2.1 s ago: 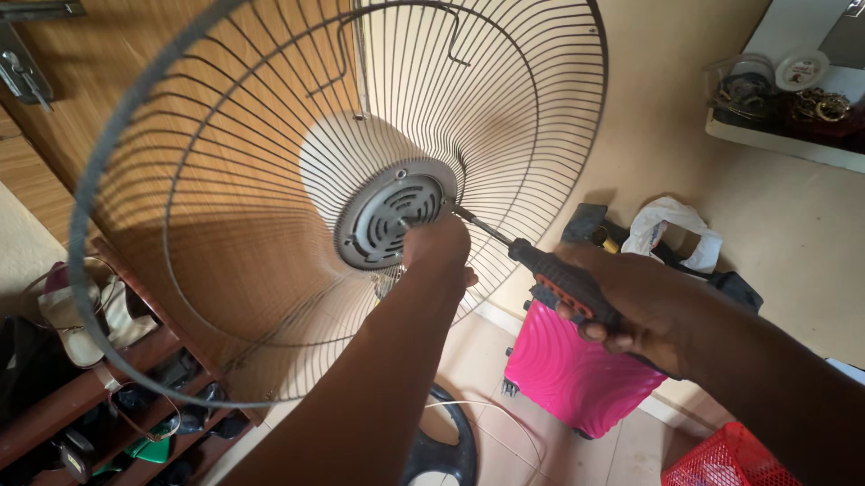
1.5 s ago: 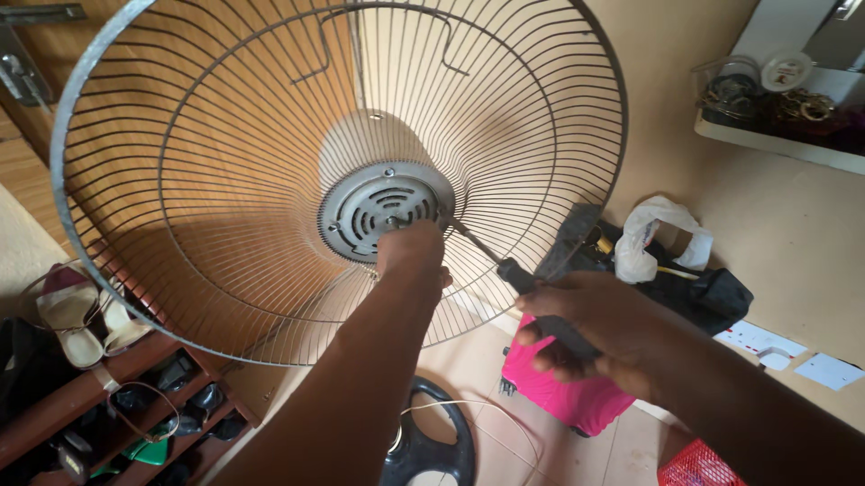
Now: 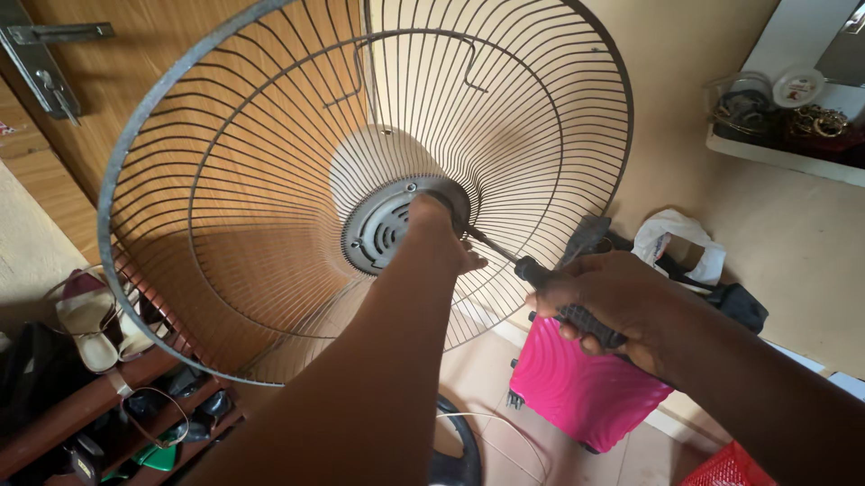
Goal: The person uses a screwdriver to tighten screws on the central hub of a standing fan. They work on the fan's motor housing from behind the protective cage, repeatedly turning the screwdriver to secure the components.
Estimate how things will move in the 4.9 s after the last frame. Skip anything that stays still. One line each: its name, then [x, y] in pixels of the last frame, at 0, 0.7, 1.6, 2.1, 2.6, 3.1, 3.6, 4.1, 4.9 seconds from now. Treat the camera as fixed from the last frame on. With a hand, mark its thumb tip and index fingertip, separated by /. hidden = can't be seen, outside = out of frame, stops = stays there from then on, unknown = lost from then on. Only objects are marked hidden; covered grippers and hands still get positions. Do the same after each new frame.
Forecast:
black and red screwdriver: [543, 281] [542, 282] [553, 251] [555, 255] [549, 264] [556, 246] [547, 245] [537, 201] [512, 171]
standing fan with wire cage: [399, 223] [396, 225] [401, 226] [403, 228] [403, 228] [401, 225] [399, 223] [390, 210] [355, 186]
left hand: [419, 204]/[452, 230] [420, 208]/[451, 208] [436, 217]/[472, 215] [434, 220]/[467, 218] [433, 220]/[471, 217] [432, 218]/[474, 216] [432, 219]/[474, 217] [420, 199]/[460, 198] [386, 182]/[422, 177]
right hand: [533, 300]/[542, 303] [539, 282]/[545, 304] [552, 274]/[565, 269] [573, 256]/[587, 276] [548, 295]/[566, 275] [570, 273]/[573, 258] [544, 271]/[564, 259] [552, 214]/[550, 198] [531, 189]/[556, 184]

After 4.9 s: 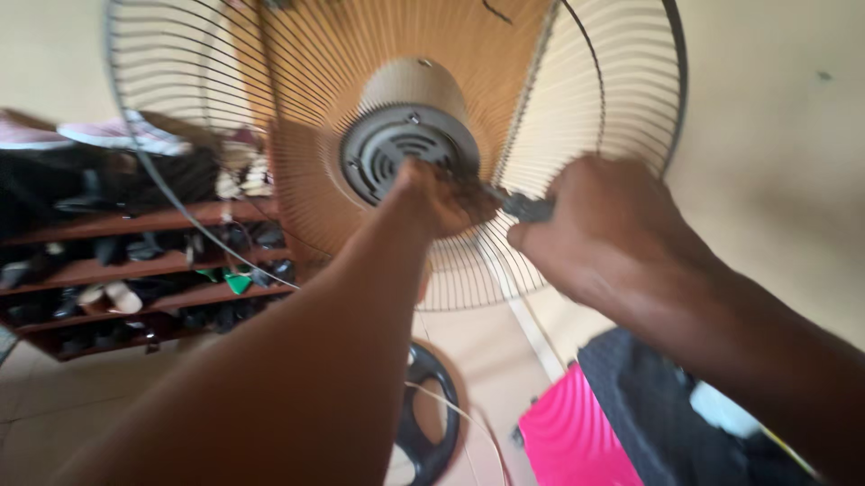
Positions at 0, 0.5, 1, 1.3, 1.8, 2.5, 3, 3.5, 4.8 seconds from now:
black and red screwdriver: [522, 207] [509, 227] [513, 253] [519, 279] [511, 258] [527, 240] [516, 230] [532, 243] [514, 263]
standing fan with wire cage: [406, 158] [384, 171] [389, 177] stops
left hand: [435, 167]/[480, 181] [416, 188]/[465, 202] [419, 195]/[468, 207] [422, 196]/[461, 194] [423, 197]/[466, 198] [422, 198]/[463, 201] [423, 201]/[465, 200] [422, 197]/[461, 197] [428, 198]/[469, 199]
right hand: [530, 237]/[573, 248] [517, 237]/[541, 279] [522, 292]/[538, 283] [521, 273]/[525, 297] [501, 266]/[526, 284] [509, 221]/[540, 240] [519, 236]/[543, 211] [540, 226]/[538, 246] [506, 249]/[515, 272]

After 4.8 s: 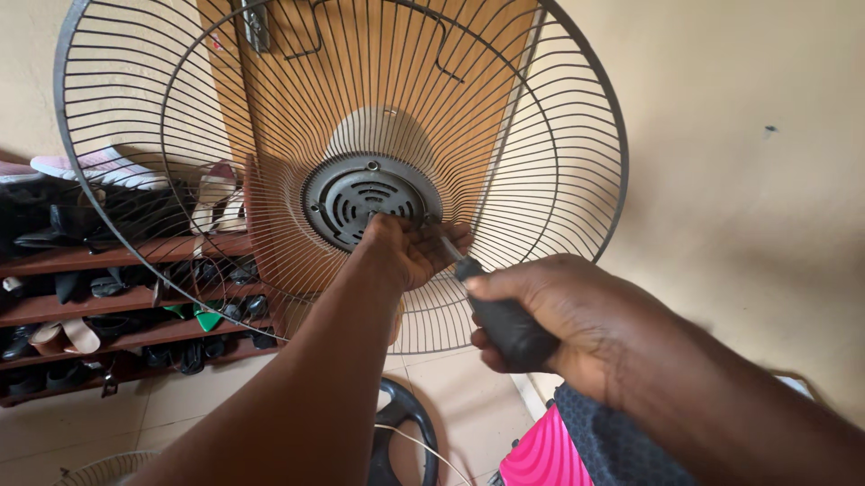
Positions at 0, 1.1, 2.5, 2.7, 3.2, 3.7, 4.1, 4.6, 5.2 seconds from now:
black and red screwdriver: [484, 294] [502, 248] [513, 263] [514, 293] [496, 301] [490, 304] stops
right hand: [475, 281]/[486, 303] [504, 266]/[507, 241] [531, 246]/[535, 283] [546, 290]/[538, 316] [515, 306]/[507, 326] [517, 309]/[504, 339] [492, 308]/[491, 334] [496, 300]/[502, 315] [487, 279]/[479, 302]

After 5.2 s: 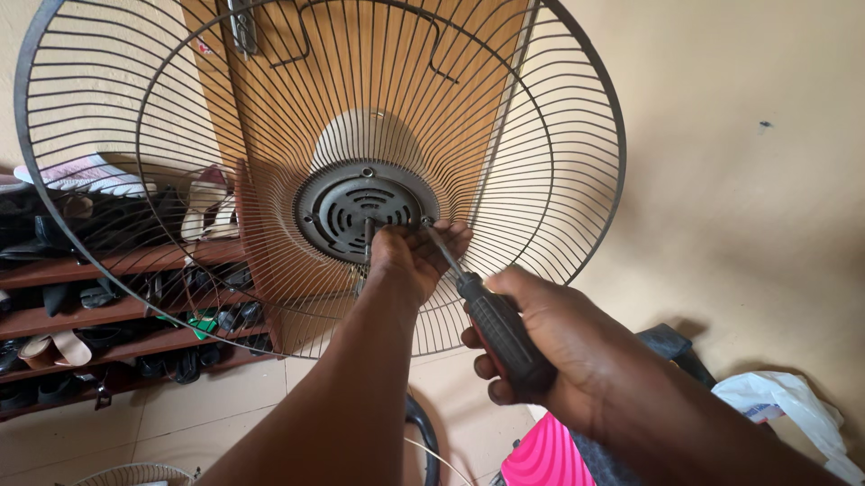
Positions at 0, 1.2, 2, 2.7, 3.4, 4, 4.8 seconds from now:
black and red screwdriver: [484, 308] [485, 309] [494, 307] [497, 301] [492, 288] [503, 268] [497, 278]
right hand: [483, 285]/[475, 309] [468, 284]/[478, 318] [474, 312]/[496, 328] [480, 310]/[494, 317] [483, 277]/[490, 306] [508, 261]/[513, 278] [486, 296]/[501, 281]

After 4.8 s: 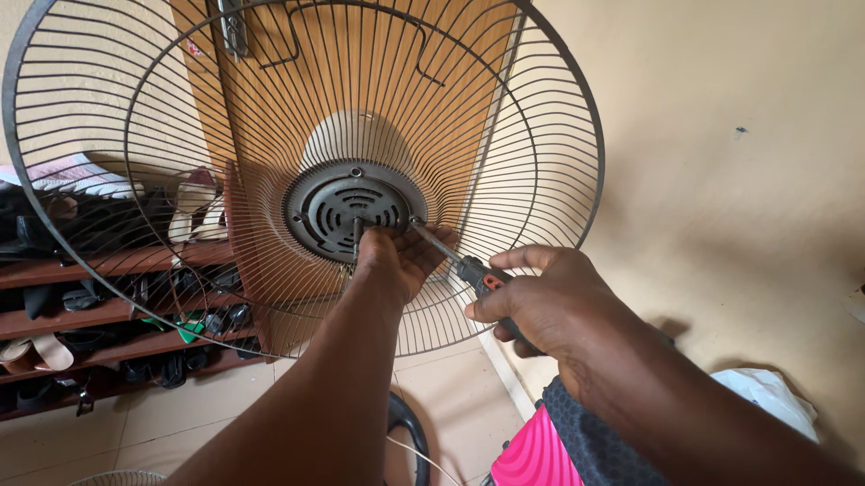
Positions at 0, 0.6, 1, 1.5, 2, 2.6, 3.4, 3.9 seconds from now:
black and red screwdriver: [482, 279] [476, 283] [484, 297] [470, 288] [485, 284] [491, 281] [488, 274] [480, 299]
right hand: [472, 297]/[488, 282] [470, 308]/[490, 288] [475, 297]/[488, 296] [457, 298]/[484, 337] [482, 317]/[502, 312] [492, 290]/[499, 307] [485, 268]/[495, 298] [470, 290]/[479, 317]

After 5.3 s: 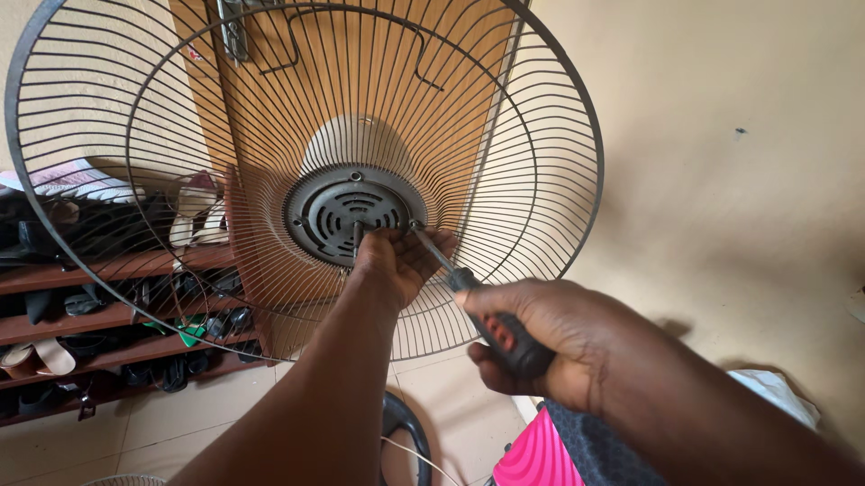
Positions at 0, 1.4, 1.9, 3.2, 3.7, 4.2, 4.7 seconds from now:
black and red screwdriver: [477, 300] [481, 290] [481, 296] [495, 285] [489, 283] [490, 275] [475, 299]
right hand: [463, 295]/[479, 317] [483, 276]/[486, 299] [475, 325]/[491, 335] [493, 285]/[502, 303] [498, 266]/[499, 313] [483, 298]/[510, 302] [491, 284]/[486, 332]

